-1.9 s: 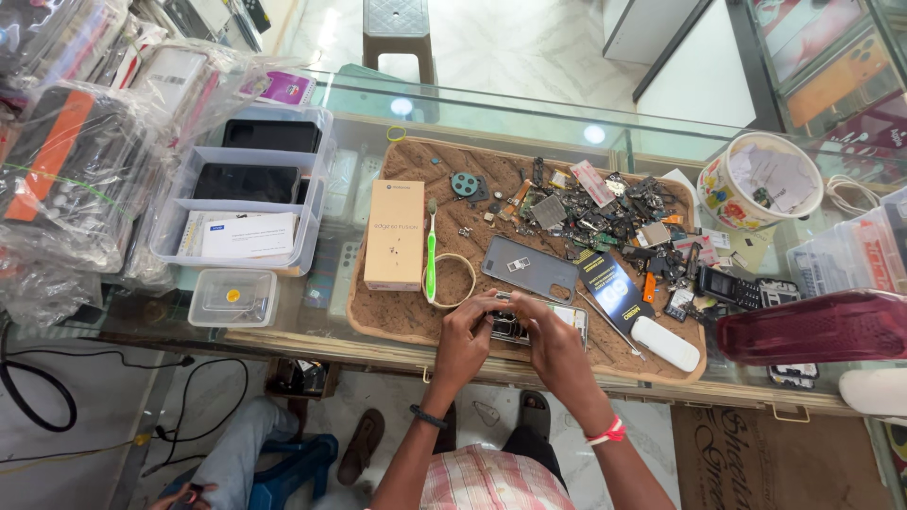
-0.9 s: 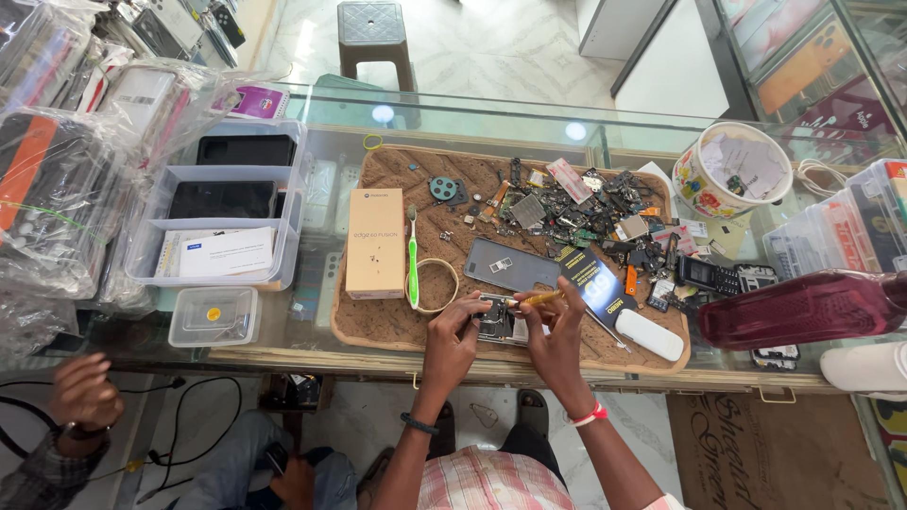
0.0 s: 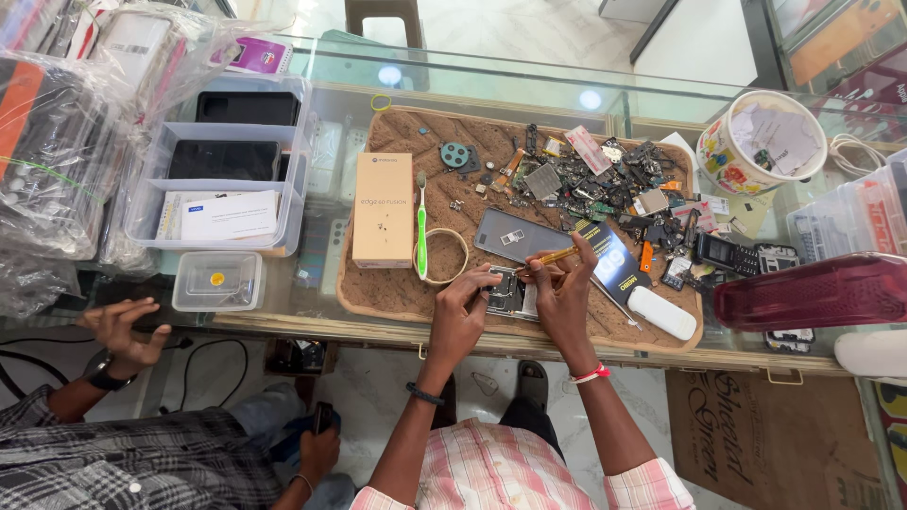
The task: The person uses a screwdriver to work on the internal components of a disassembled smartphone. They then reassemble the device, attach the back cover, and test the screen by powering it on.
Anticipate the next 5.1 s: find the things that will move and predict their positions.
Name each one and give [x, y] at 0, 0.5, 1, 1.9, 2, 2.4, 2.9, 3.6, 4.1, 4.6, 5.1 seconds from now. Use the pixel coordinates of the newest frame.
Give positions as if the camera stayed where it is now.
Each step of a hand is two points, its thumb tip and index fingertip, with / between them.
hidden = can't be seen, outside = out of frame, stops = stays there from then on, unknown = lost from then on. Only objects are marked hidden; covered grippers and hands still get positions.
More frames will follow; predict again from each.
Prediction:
small orange screwdriver: [551, 258] [546, 260] hidden hidden hidden hidden hidden [529, 270] [529, 274] hidden hidden
left hand: [484, 294]/[499, 279] [484, 294]/[499, 278] [482, 291]/[499, 274] [485, 292]/[499, 277] [484, 292]/[499, 277] [482, 293]/[499, 274] [479, 297]/[503, 277] [483, 294]/[489, 260] stops
right hand: [534, 263]/[571, 231] [530, 265]/[562, 235] [513, 269]/[521, 236] [521, 275]/[520, 243] [515, 273]/[520, 240] [514, 275]/[521, 242] [524, 271]/[520, 238] [513, 278]/[545, 248] [513, 280]/[545, 250] [501, 286]/[504, 252] [498, 285]/[504, 251]

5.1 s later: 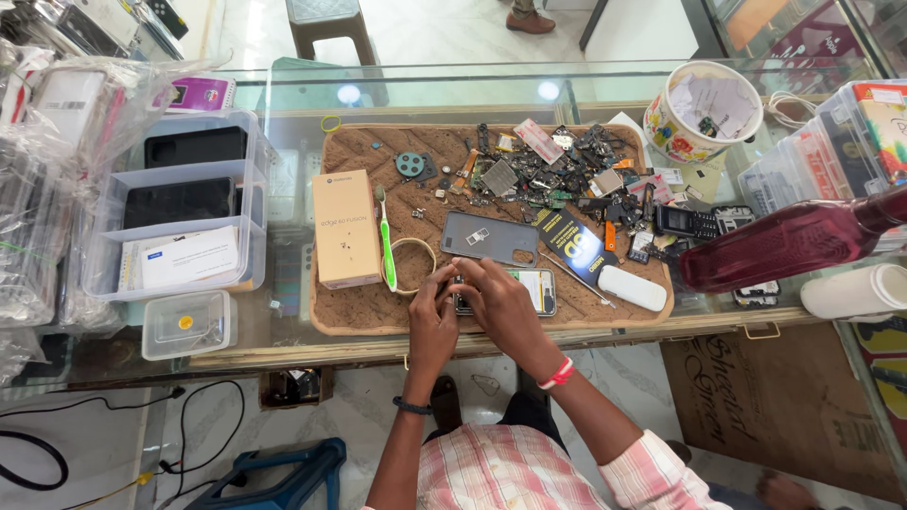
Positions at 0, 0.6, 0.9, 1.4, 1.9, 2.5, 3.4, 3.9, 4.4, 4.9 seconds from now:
right hand: [462, 291]/[461, 257] [463, 300]/[455, 267] [470, 298]/[450, 265] [466, 292]/[454, 259] [476, 285]/[460, 256] [480, 289]/[500, 255] [448, 298]/[442, 269] [456, 298]/[449, 269] stops

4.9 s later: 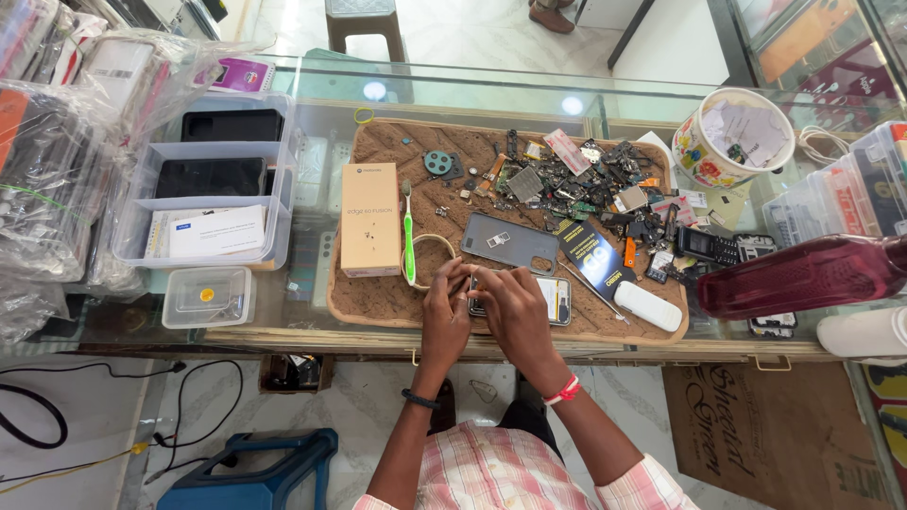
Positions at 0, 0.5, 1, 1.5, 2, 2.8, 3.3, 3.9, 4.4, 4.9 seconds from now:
small orange screwdriver: hidden hidden hidden [510, 292] [499, 299] hidden hidden hidden hidden [517, 264]
right hand: [476, 293]/[477, 261] [481, 297]/[464, 264] [478, 292]/[474, 264] [491, 302]/[520, 265] [484, 306]/[507, 273] [474, 309]/[464, 284] [477, 316]/[457, 288] [471, 313]/[465, 285] [476, 316]/[469, 292] [501, 272]/[531, 241]

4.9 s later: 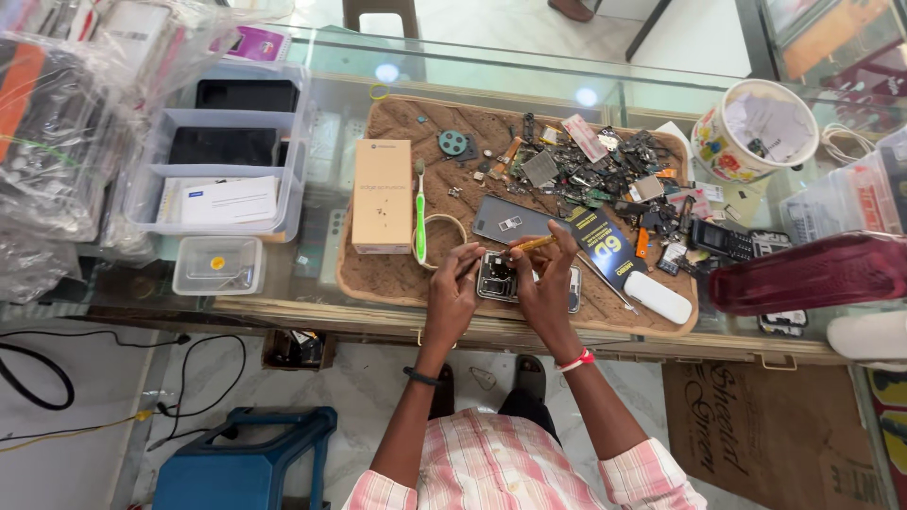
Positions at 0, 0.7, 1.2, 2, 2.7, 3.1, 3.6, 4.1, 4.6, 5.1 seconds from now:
small orange screwdriver: [531, 245] [520, 244] [500, 240] [502, 235] [496, 232] [499, 232] [500, 232] [557, 216] [589, 238] [592, 246]
right hand: [515, 253]/[547, 222] [506, 249]/[533, 224] [493, 244]/[495, 213] [496, 242]/[496, 211] [497, 243]/[488, 204] [505, 237]/[496, 201] [498, 235]/[501, 202] [538, 221]/[567, 180] [588, 251]/[591, 214] [663, 292]/[651, 275]

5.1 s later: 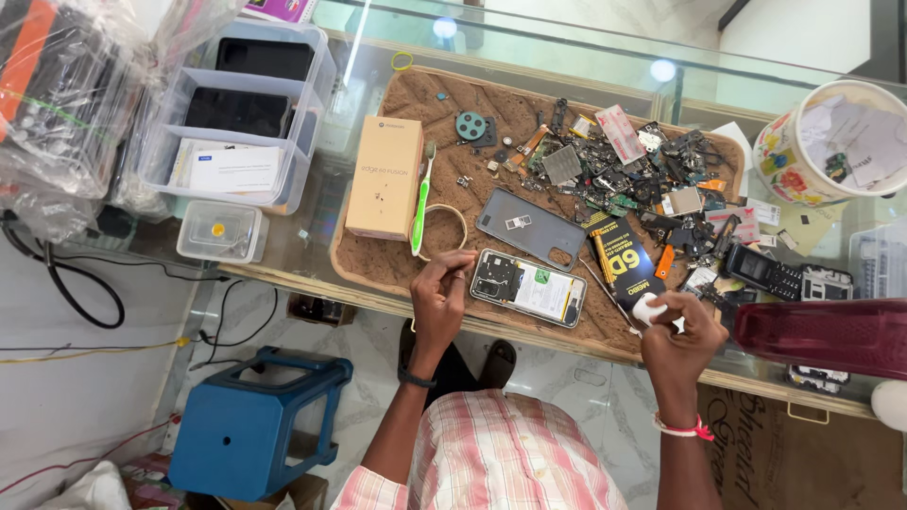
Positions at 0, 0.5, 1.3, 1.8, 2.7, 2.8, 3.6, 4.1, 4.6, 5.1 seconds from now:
smartphone with back cover removed: [527, 288] [527, 287] [519, 297] [536, 291] [547, 292] [547, 291] [557, 286] stops
left hand: [459, 271]/[470, 257] [449, 272]/[461, 266] [462, 273]/[470, 262] [502, 260]/[509, 231] [500, 261]/[523, 222] [501, 261]/[521, 221] [534, 281]/[520, 225] [537, 284]/[520, 223] [536, 288]/[518, 223] [530, 290]/[518, 223]
right hand: [666, 324]/[655, 303] [562, 314]/[573, 294] [527, 333]/[534, 275] [565, 297]/[528, 275] [580, 273]/[527, 272] [581, 270]/[527, 274] [592, 268]/[536, 273] stops

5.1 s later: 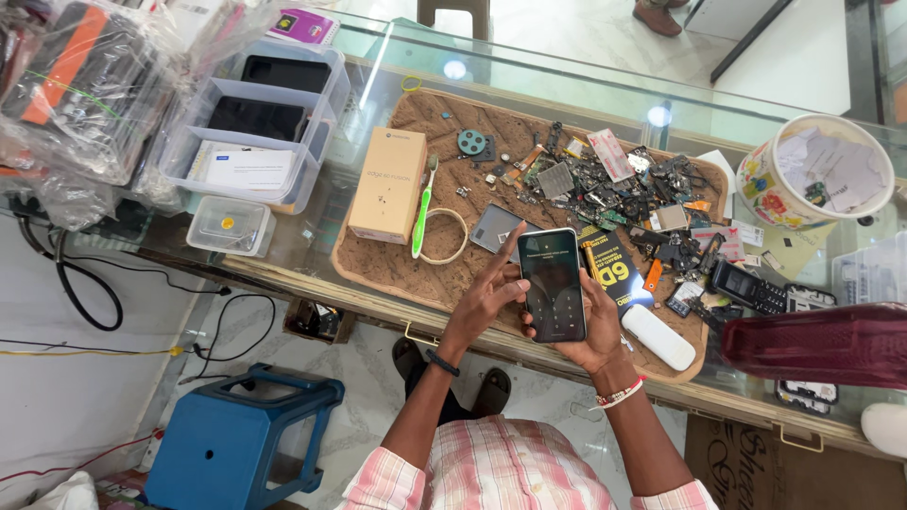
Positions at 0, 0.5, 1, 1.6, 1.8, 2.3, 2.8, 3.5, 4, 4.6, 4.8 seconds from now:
smartphone with back cover removed: [553, 285] [550, 286] [550, 282] [547, 281] [538, 287] stops
left hand: [527, 286]/[517, 223] [513, 278]/[519, 223] [536, 293]/[515, 220] [533, 289]/[509, 222] [541, 280]/[508, 230] [545, 279]/[508, 233] [550, 277]/[512, 234] [530, 260]/[512, 239] [493, 254]/[500, 231] [492, 263]/[510, 253] [476, 257]/[498, 249]
right hand: [586, 268]/[532, 273] [583, 268]/[527, 273] [585, 265]/[531, 272] [589, 266]/[532, 269] [583, 269]/[528, 276] [582, 269]/[527, 276] [582, 272]/[530, 278] [579, 278]/[528, 280] [587, 273]/[524, 276] [582, 272]/[524, 275] [569, 279]/[523, 273]

